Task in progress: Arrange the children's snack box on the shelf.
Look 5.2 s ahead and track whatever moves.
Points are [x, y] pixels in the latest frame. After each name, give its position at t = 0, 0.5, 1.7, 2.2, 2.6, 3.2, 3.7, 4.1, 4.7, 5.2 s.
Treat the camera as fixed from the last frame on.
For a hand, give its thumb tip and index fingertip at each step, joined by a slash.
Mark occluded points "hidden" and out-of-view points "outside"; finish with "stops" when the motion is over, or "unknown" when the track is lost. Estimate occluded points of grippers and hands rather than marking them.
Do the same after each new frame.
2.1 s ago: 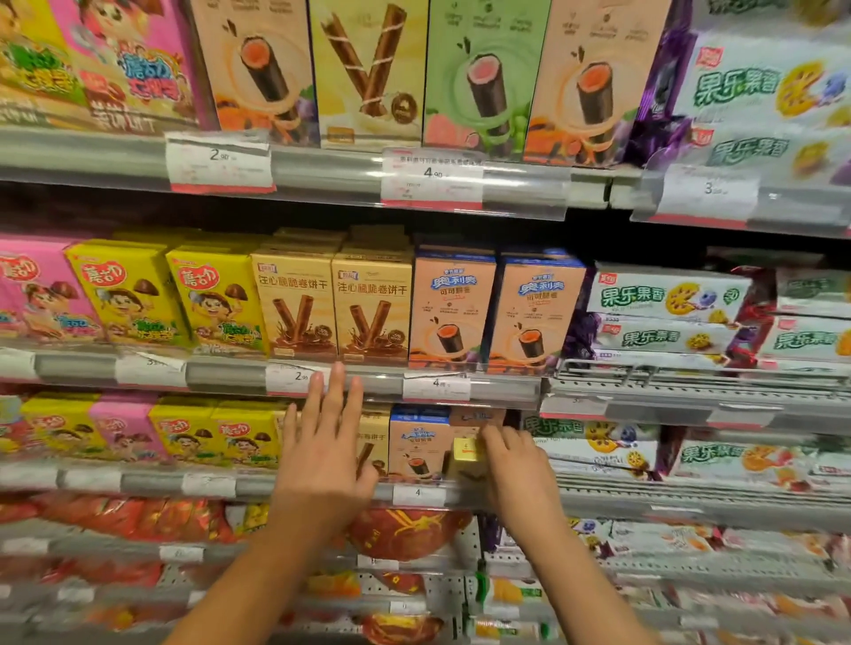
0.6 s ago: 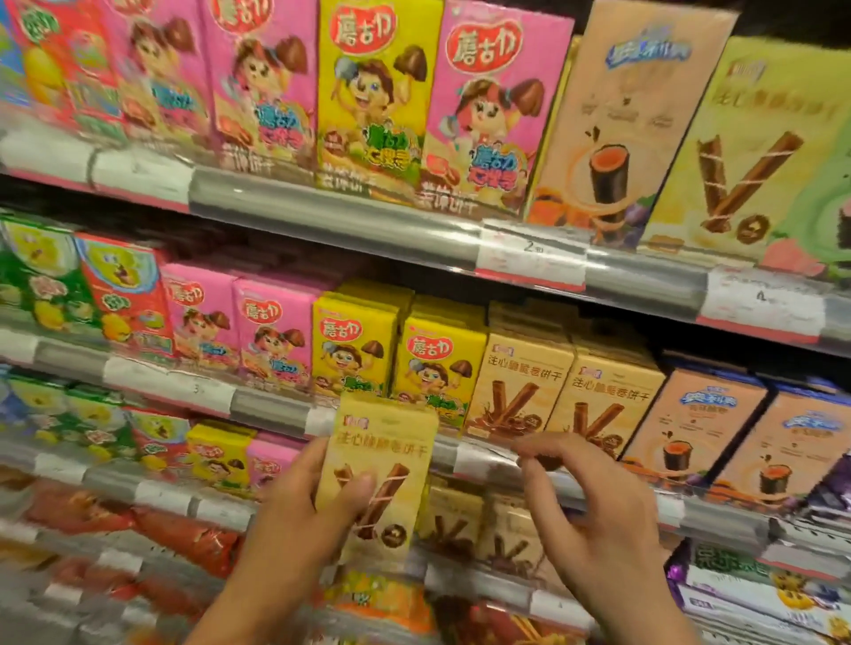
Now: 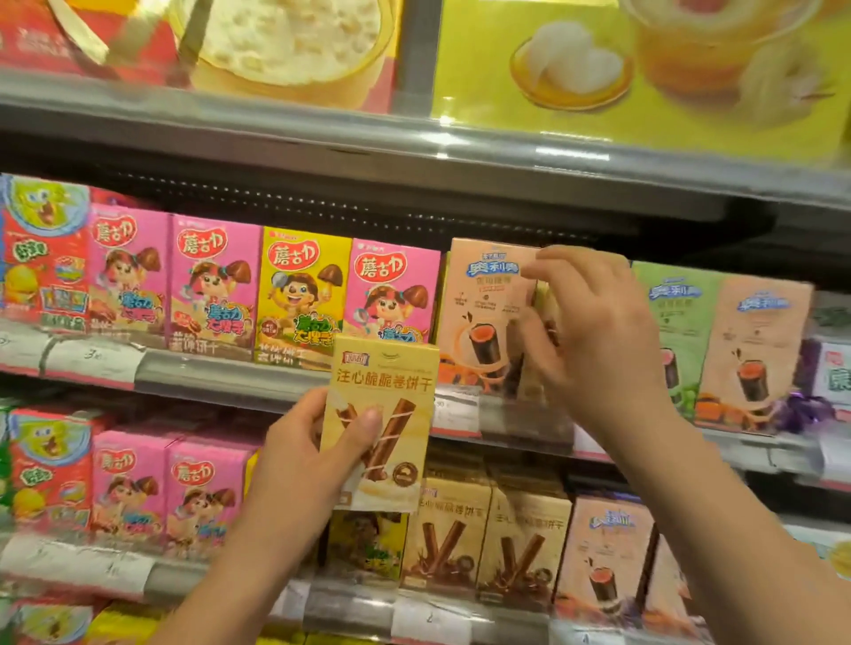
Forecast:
pale yellow wafer roll box: [380, 423] [386, 417] [539, 571] [501, 538] [570, 482] [523, 269] [496, 311] [485, 321] [484, 323] [474, 324]
peach and blue Oreo roll box: [485, 317] [485, 317] [517, 444] [483, 428] [419, 490] [478, 469] [467, 479] [471, 479] [469, 485] [522, 491]
left hand: [376, 410]/[380, 395] [385, 401]/[386, 392] [577, 623]/[534, 504] [533, 566]/[502, 484] [398, 486]/[423, 503] [458, 463]/[469, 472] [452, 466]/[458, 481] [454, 468]/[467, 481] [450, 462]/[460, 483] [491, 486]/[514, 513]
right hand: [529, 302]/[533, 272] [517, 295]/[538, 249] [597, 440]/[585, 393] [570, 530]/[547, 452] [630, 457]/[599, 388] [571, 235]/[571, 179] [514, 273]/[511, 228] [500, 278]/[494, 246] [506, 281]/[494, 241] [594, 490]/[585, 424]

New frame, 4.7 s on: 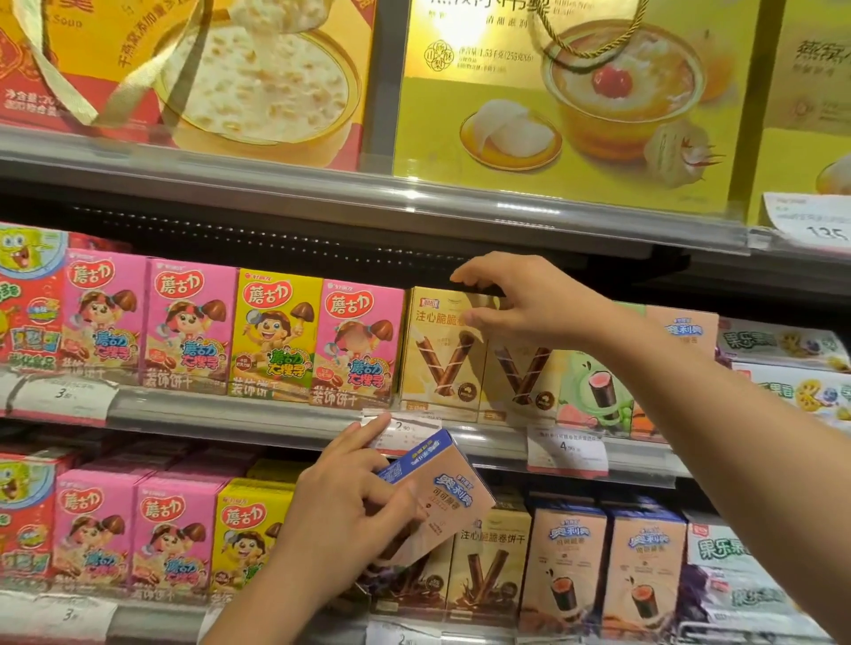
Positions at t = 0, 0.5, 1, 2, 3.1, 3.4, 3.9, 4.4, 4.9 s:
peach and blue Oreo roll box: [432, 503] [476, 504] outside outside outside outside stops
left hand: [413, 481]/[425, 502] [449, 501]/[471, 525] outside outside outside outside outside outside outside
right hand: [462, 315]/[452, 280] [536, 499]/[530, 441] outside/[669, 614] outside outside outside outside outside outside

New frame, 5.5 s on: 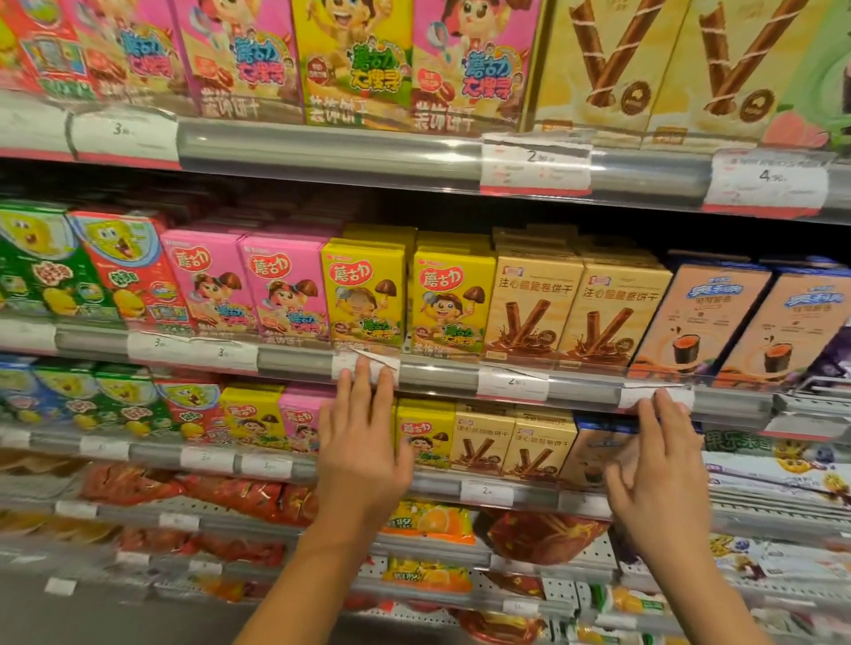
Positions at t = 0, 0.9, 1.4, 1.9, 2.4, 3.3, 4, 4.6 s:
yellow chocolate mushroom biscuit box: [253, 415] [253, 415] [253, 415] [256, 418] [250, 438] [396, 266] [508, 214] [515, 229]
pink chocolate mushroom biscuit box: [472, 60] [472, 60] [472, 60] [472, 60] [472, 60] [472, 60] [472, 60] outside
left hand: [403, 434]/[381, 371] [369, 430]/[367, 379] [257, 430]/[249, 381] [240, 436]/[241, 411] [191, 495]/[216, 442] [378, 228]/[400, 175] outside outside
right hand: [610, 471]/[647, 410] [479, 460]/[484, 383] [457, 442]/[478, 380] [445, 440]/[477, 381] [447, 443]/[477, 382] [407, 260]/[427, 191] [526, 176]/[547, 125] [532, 187]/[550, 138]

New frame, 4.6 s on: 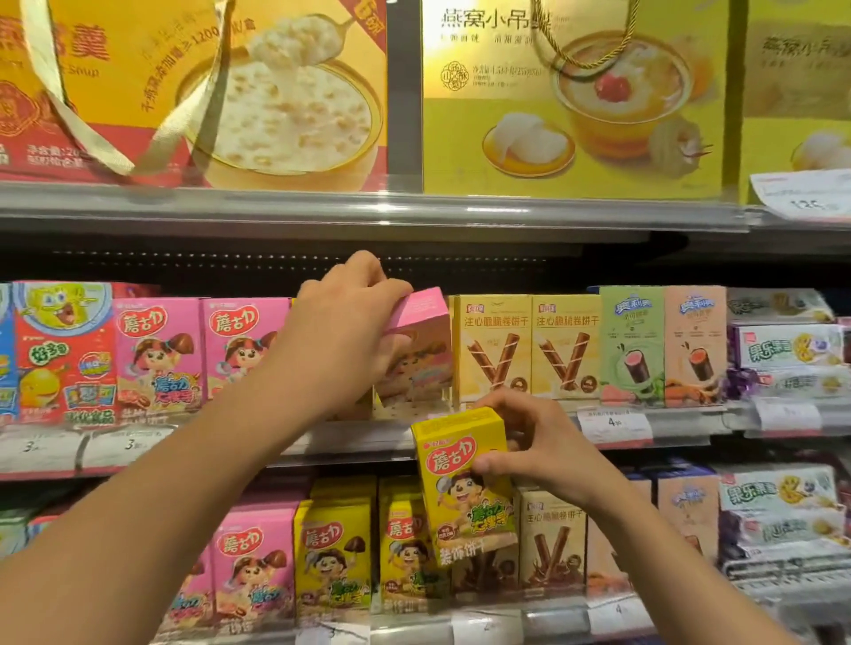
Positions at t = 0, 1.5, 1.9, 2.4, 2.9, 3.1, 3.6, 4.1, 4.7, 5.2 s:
yellow chocolate mushroom biscuit box: [465, 487] [416, 345] [419, 353] [422, 353] [418, 352] [424, 358] stops
pink chocolate mushroom biscuit box: [412, 348] [325, 551] [324, 547] [323, 548] [325, 549] [321, 550] [310, 605] outside outside outside
left hand: [413, 337]/[412, 280] [320, 542]/[331, 494] [320, 544]/[332, 497] [320, 545]/[330, 502] [321, 546]/[331, 504] [316, 543]/[329, 498] [307, 586]/[314, 529] outside outside outside
right hand: [472, 460]/[476, 422] [418, 328]/[425, 282] [422, 320]/[422, 292] [429, 304]/[425, 294] [428, 320]/[420, 279] [397, 403]/[391, 392] [322, 579]/[315, 516] outside outside outside

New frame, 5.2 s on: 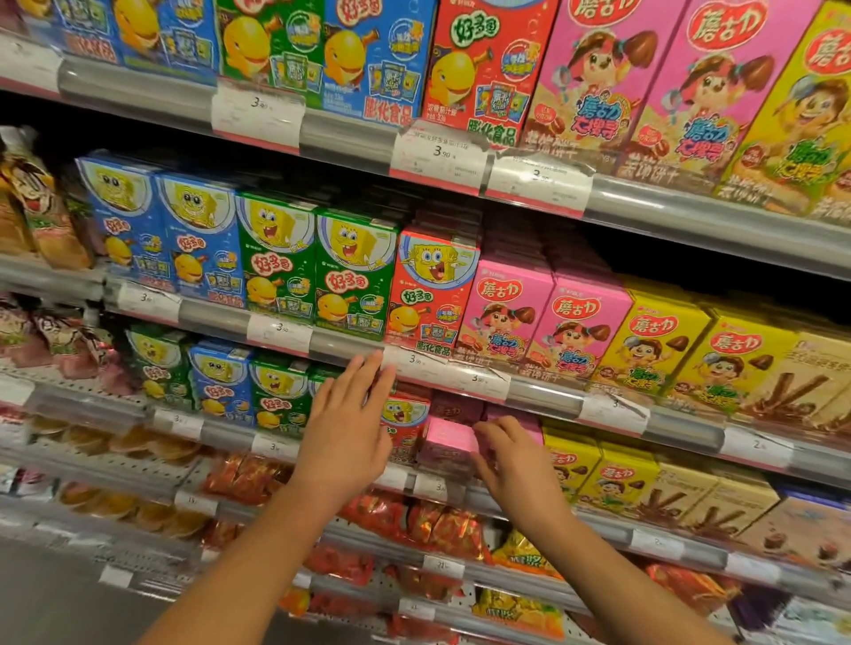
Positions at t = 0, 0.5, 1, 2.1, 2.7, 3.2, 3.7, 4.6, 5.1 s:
green SpongeBob snack box: [160, 364] [160, 364] [160, 364] [160, 364] [160, 364] [160, 364] [160, 364] [170, 367] [132, 375]
left hand: [380, 432]/[383, 370] [386, 429]/[384, 366] [388, 431]/[385, 366] [341, 398]/[318, 342] [328, 401]/[309, 334] [328, 397]/[312, 328] [271, 388]/[288, 345] [128, 389]/[138, 347] [75, 411]/[90, 359]
right hand: [475, 458]/[477, 431] [475, 447]/[473, 439] [485, 471]/[479, 431] [545, 480]/[548, 424] [534, 474]/[553, 416] [425, 468]/[433, 402] [353, 428]/[376, 366] [340, 425]/[374, 363] [335, 415]/[375, 362]

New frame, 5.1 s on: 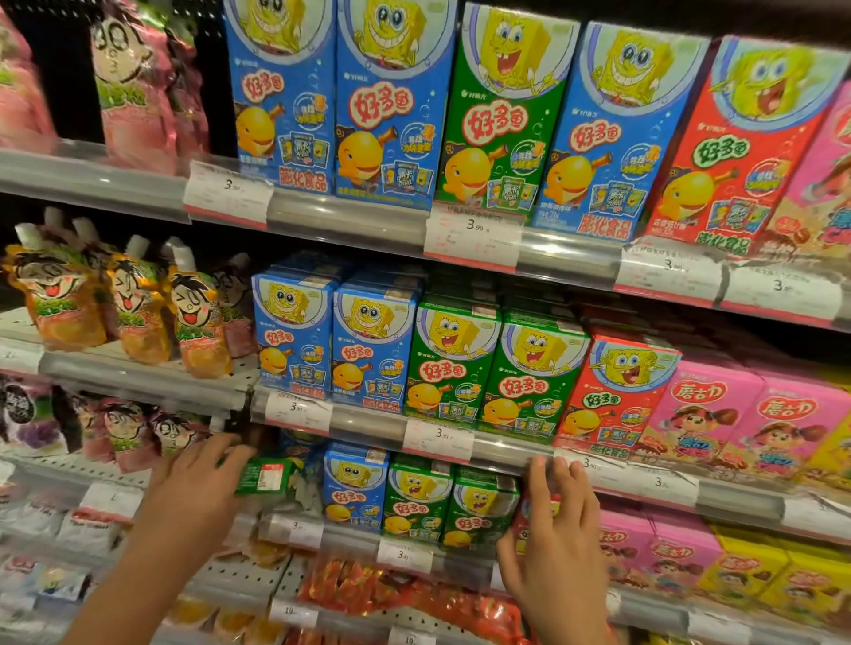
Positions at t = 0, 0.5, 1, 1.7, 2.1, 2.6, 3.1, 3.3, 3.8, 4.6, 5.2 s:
green SpongeBob snack box: [266, 485] [390, 471] [663, 368] [685, 336] [691, 333] [764, 282] [667, 91] [650, 88] [667, 72] [618, 136] [613, 151]
blue SpongeBob snack box: [614, 133] [614, 133] [614, 133] [614, 133] [674, 84] [501, 305] [476, 349] [476, 351] stops
left hand: [221, 536]/[231, 474] [407, 449]/[404, 378] [727, 284]/[695, 242] [633, 101]/[644, 24] [720, 58]/outside [563, 245]/[546, 194] [517, 335]/[510, 286] [518, 332]/[509, 287] [518, 338]/[511, 288] stops
right hand: [511, 533]/[544, 467] [500, 487]/[495, 429] [713, 359]/[736, 266] [738, 311]/[763, 235] [747, 306]/[773, 234] [813, 227]/outside [736, 46]/outside [719, 39]/outside [734, 39]/outside [673, 50]/[663, 31] [566, 44]/outside

